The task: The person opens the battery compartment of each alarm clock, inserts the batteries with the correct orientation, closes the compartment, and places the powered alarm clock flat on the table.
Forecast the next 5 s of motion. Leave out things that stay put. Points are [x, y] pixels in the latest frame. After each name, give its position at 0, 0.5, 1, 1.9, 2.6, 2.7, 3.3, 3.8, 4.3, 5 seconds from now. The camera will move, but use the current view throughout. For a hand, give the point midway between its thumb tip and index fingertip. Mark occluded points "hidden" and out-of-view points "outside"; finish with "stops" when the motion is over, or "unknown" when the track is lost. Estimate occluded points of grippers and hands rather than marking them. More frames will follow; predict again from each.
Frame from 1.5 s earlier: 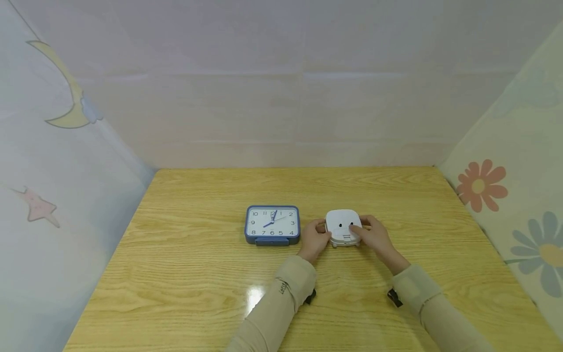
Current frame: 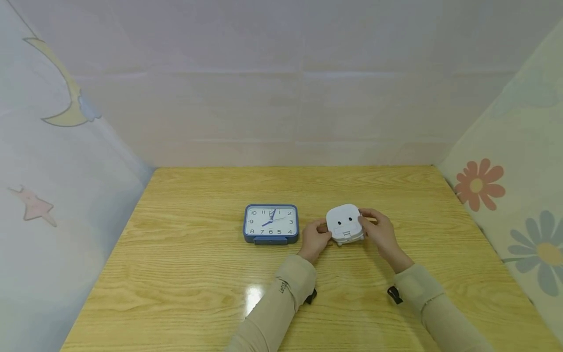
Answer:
left hand: [336, 228] [337, 228] [338, 223] [347, 220] [344, 218] [343, 217] [345, 218] [347, 219] [343, 219] [340, 218]
right hand: [367, 214] [365, 213] [363, 212] [361, 211] [355, 211] [356, 210] [355, 209] [355, 209] [353, 209] [349, 211]

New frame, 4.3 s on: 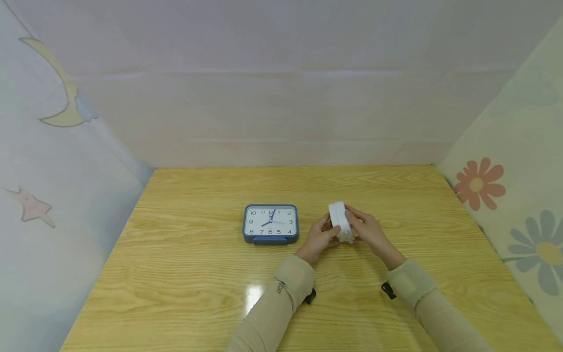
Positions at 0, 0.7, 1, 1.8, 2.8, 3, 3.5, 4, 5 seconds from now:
left hand: [343, 219] [340, 218] [340, 220] [335, 218] [333, 221] [332, 221] [331, 221] [332, 221] [323, 219]
right hand: [353, 209] [348, 211] [352, 215] [356, 217] [358, 219] [358, 219] [358, 218] [358, 218] [353, 218]

